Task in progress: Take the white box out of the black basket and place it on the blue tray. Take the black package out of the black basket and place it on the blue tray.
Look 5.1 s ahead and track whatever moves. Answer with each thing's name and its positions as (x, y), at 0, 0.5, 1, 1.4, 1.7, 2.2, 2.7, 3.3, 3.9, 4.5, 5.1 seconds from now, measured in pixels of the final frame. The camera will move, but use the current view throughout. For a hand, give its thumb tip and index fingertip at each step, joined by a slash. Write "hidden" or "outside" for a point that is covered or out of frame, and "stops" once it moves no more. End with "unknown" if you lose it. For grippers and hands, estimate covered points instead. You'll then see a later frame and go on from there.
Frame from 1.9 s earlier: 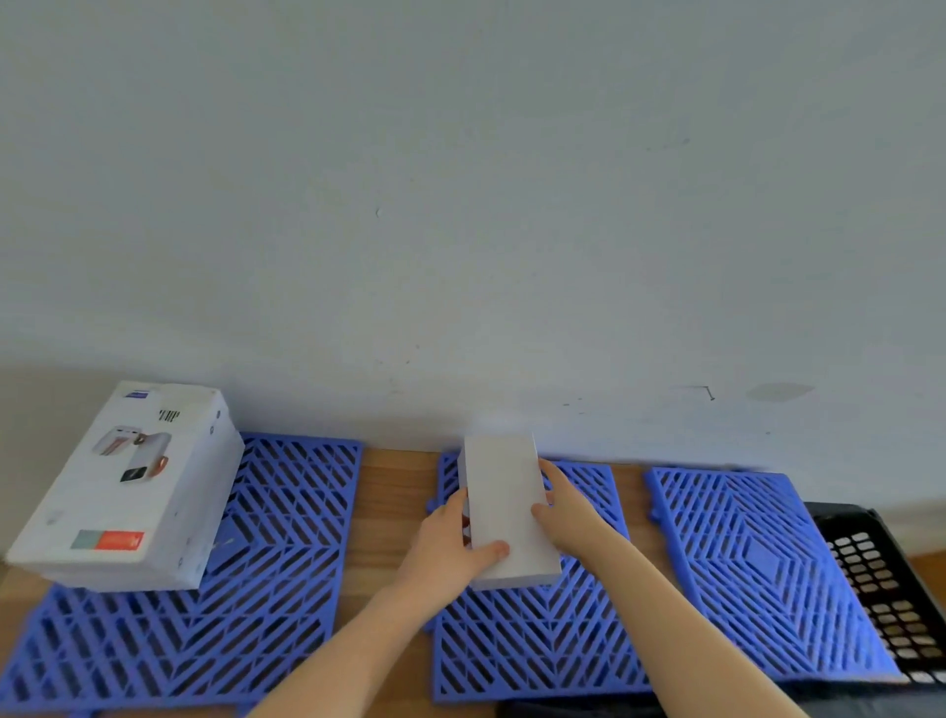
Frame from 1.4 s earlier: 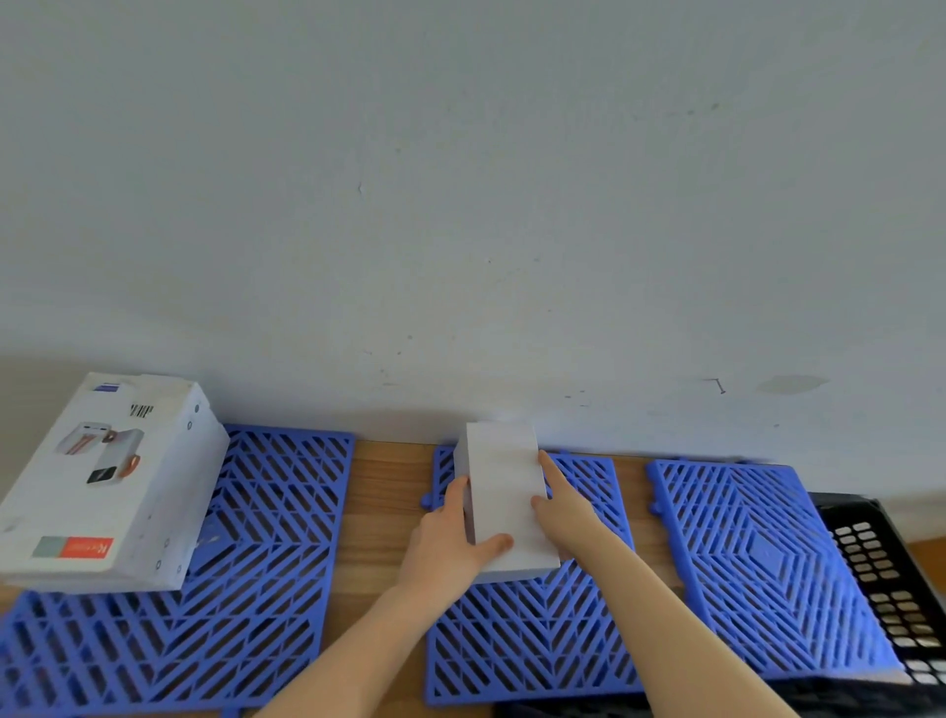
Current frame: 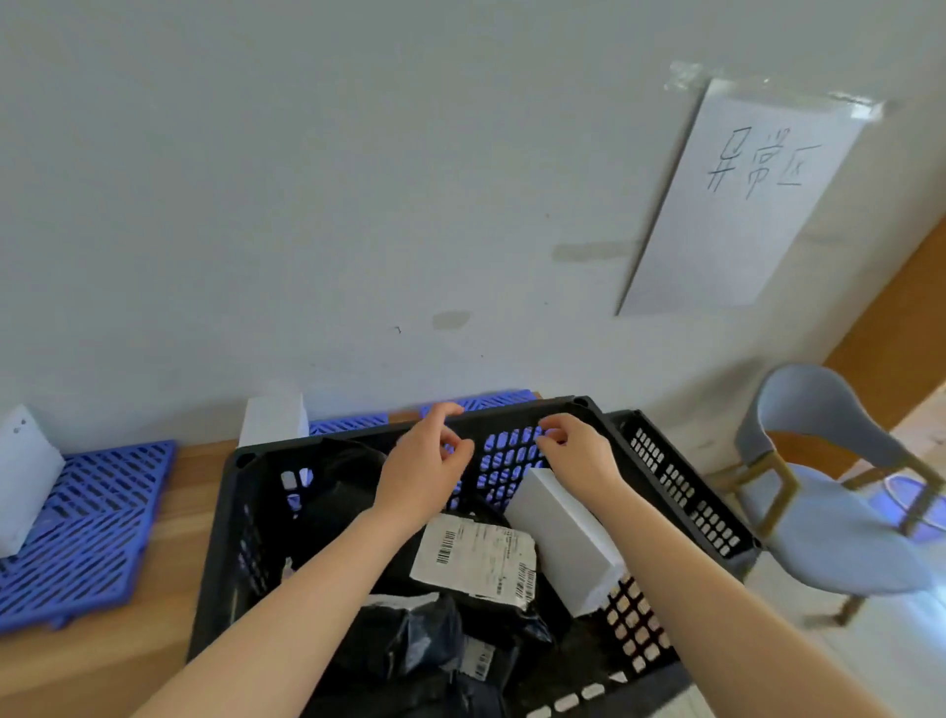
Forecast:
plain white box: (563, 542) (561, 539) (556, 539) (566, 486) (524, 449) (342, 369) (270, 361) (275, 415) stops
left hand: (470, 436)/(462, 406) (559, 539)/(556, 494) (557, 536)/(555, 493) (544, 512)/(529, 466) (522, 496)/(489, 437) (320, 416)/(286, 358) (234, 381)/(223, 348) (249, 424)/(238, 403) (239, 434)/(226, 408) (222, 405)/(217, 383) (446, 415)/(434, 389)
right hand: (541, 436)/(540, 422) (576, 534)/(587, 522) (576, 540)/(580, 511) (597, 489)/(607, 456) (566, 459)/(575, 427) (376, 379)/(384, 354) (282, 370)/(296, 360) (285, 424)/(292, 415) (278, 418)/(301, 394) (340, 375)/(337, 367) (501, 384)/(491, 372)

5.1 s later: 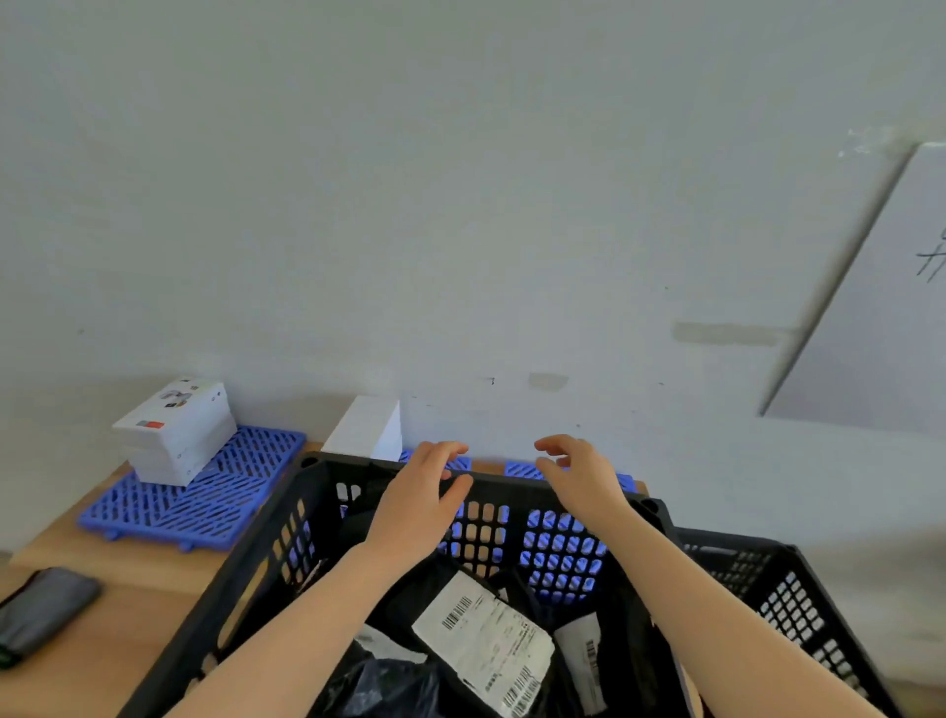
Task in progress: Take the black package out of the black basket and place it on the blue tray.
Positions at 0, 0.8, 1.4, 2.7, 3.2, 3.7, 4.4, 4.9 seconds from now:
large black plastic basket: (443, 607) (443, 607) (529, 667) (422, 636) (335, 622) (315, 627) (246, 627) (246, 627)
black package with white label: (482, 640) (482, 640) (482, 640) (482, 640) (482, 640) (482, 640) (271, 607) (274, 617)
left hand: (467, 470)/(465, 441) (449, 501)/(430, 476) (689, 691)/(610, 665) (565, 675)/(440, 668) (443, 659)/(327, 652) (379, 650)/(306, 646) (292, 605)/(233, 591) (284, 604)/(230, 586)
right hand: (540, 454)/(536, 440) (516, 476)/(498, 465) (607, 545)/(579, 533) (555, 536)/(463, 538) (435, 529)/(381, 530) (420, 528)/(382, 525) (335, 545)/(317, 510) (286, 600)/(276, 556)

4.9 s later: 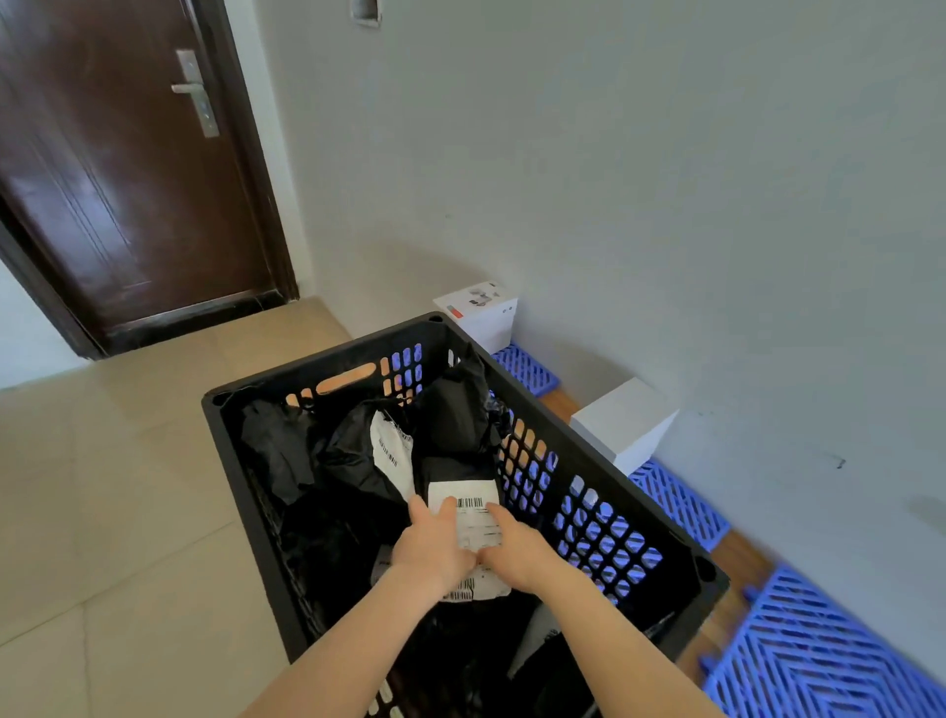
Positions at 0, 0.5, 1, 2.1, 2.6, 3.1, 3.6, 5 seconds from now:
black package with white label: (466, 537) (486, 523) (639, 481) (822, 673) (810, 658) (863, 664) outside outside
left hand: (477, 549)/(448, 497) (498, 555)/(466, 488) (691, 594)/(660, 473) (826, 692)/(819, 632) (808, 664)/(801, 618) (849, 659)/(842, 604) (755, 567)/(751, 515) (376, 448)/(382, 405)
right hand: (480, 549)/(491, 498) (513, 552)/(516, 488) (728, 599)/(765, 511) (862, 713)/(906, 686) (836, 693)/(872, 668) outside (827, 640)/(850, 591) (382, 469)/(412, 443)

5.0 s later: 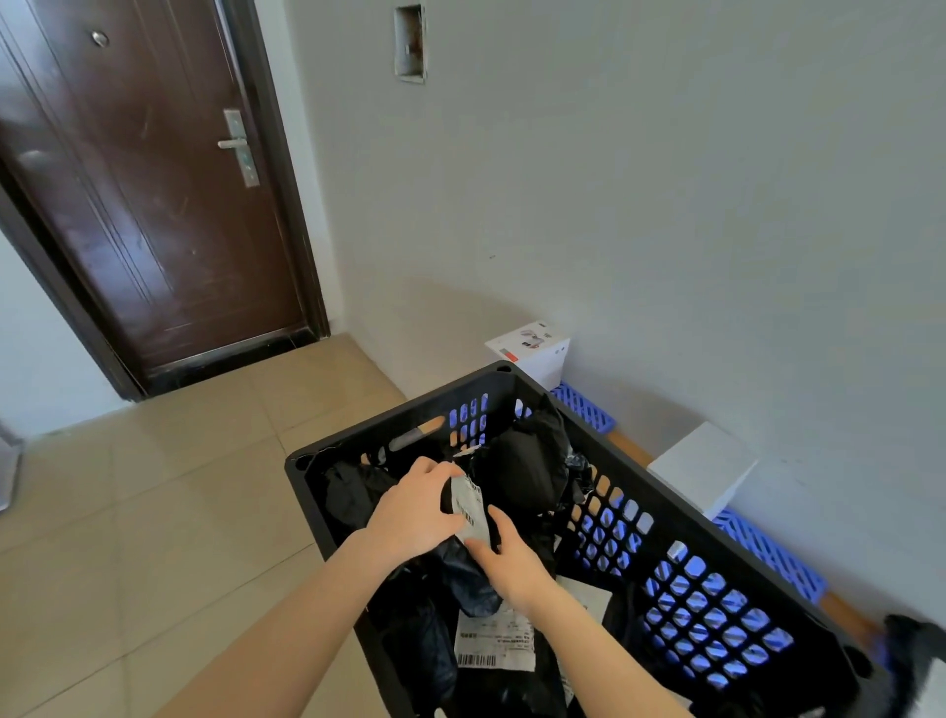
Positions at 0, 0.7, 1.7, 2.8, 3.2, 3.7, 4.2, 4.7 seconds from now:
black package with white label: (463, 518) (540, 480) outside (874, 696) (913, 676) (934, 665) stops
black package with white label: (355, 496) (355, 496) (355, 496) (355, 496) (355, 496) (355, 496) (388, 514) (391, 514)
left hand: (463, 511)/(462, 464) (568, 578)/(572, 503) outside outside outside (676, 603)/(668, 542) (370, 516)/(372, 479) (356, 480)/(364, 463)
right hand: (467, 534)/(490, 502) (591, 591)/(631, 508) outside outside outside (895, 646)/(908, 586) (445, 564)/(466, 495) (392, 543)/(384, 500)

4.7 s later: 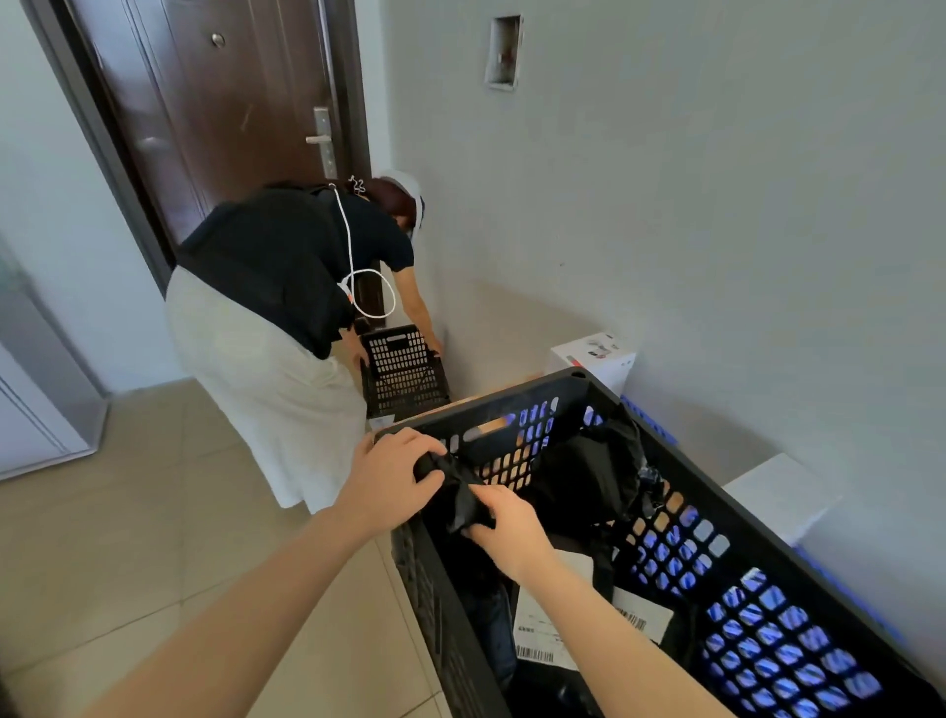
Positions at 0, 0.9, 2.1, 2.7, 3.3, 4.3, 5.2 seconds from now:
black package with white label: (455, 500) (856, 597) outside outside outside outside outside
black package with white label: (488, 622) (488, 622) (488, 622) (488, 622) (488, 622) (488, 622) (489, 575)
left hand: (438, 462)/(445, 447) (859, 638)/(791, 463) outside outside outside (505, 513)/(514, 479) (483, 477)/(485, 458)
right hand: (465, 526)/(459, 485) outside outside outside outside (544, 563)/(558, 531) (505, 567)/(506, 529)

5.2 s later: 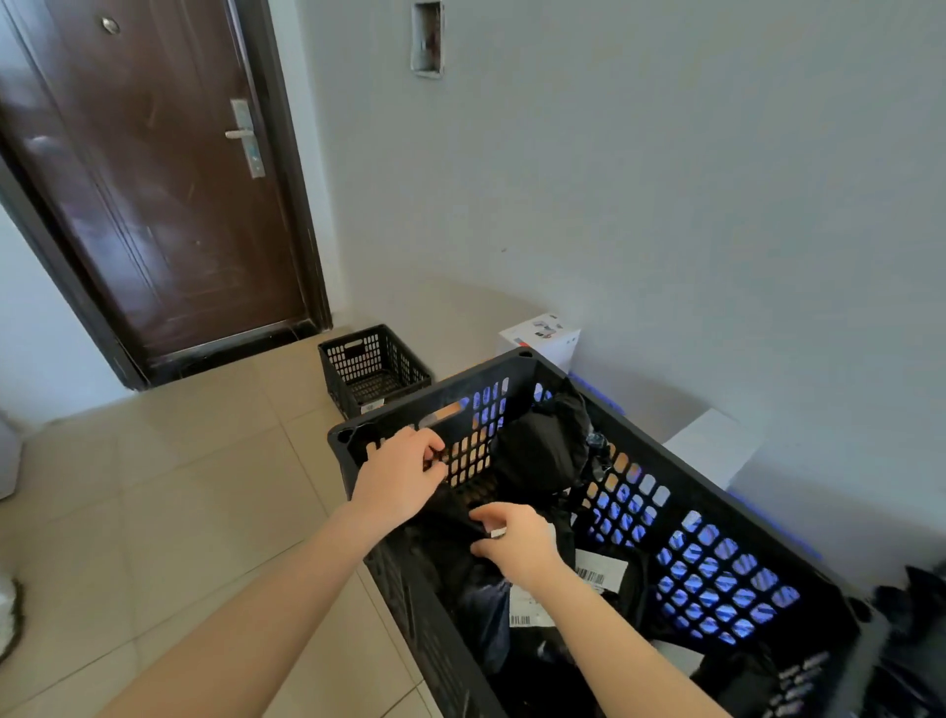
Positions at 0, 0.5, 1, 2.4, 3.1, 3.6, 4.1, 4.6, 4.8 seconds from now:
black package with white label: (458, 555) (614, 525) outside outside outside outside stops
black package with white label: (535, 610) (535, 610) (535, 610) (535, 610) (535, 610) (535, 610) (535, 610) (533, 588) (527, 586)
left hand: (444, 462)/(444, 444) (616, 489)/(568, 442) outside/(926, 503) outside outside outside (672, 610)/(652, 572) (548, 552)/(512, 503) (525, 559)/(491, 513)
right hand: (473, 545)/(471, 509) (658, 570)/(656, 508) outside outside outside outside (850, 639)/(852, 592) (575, 549)/(584, 515) (554, 565)/(569, 530)

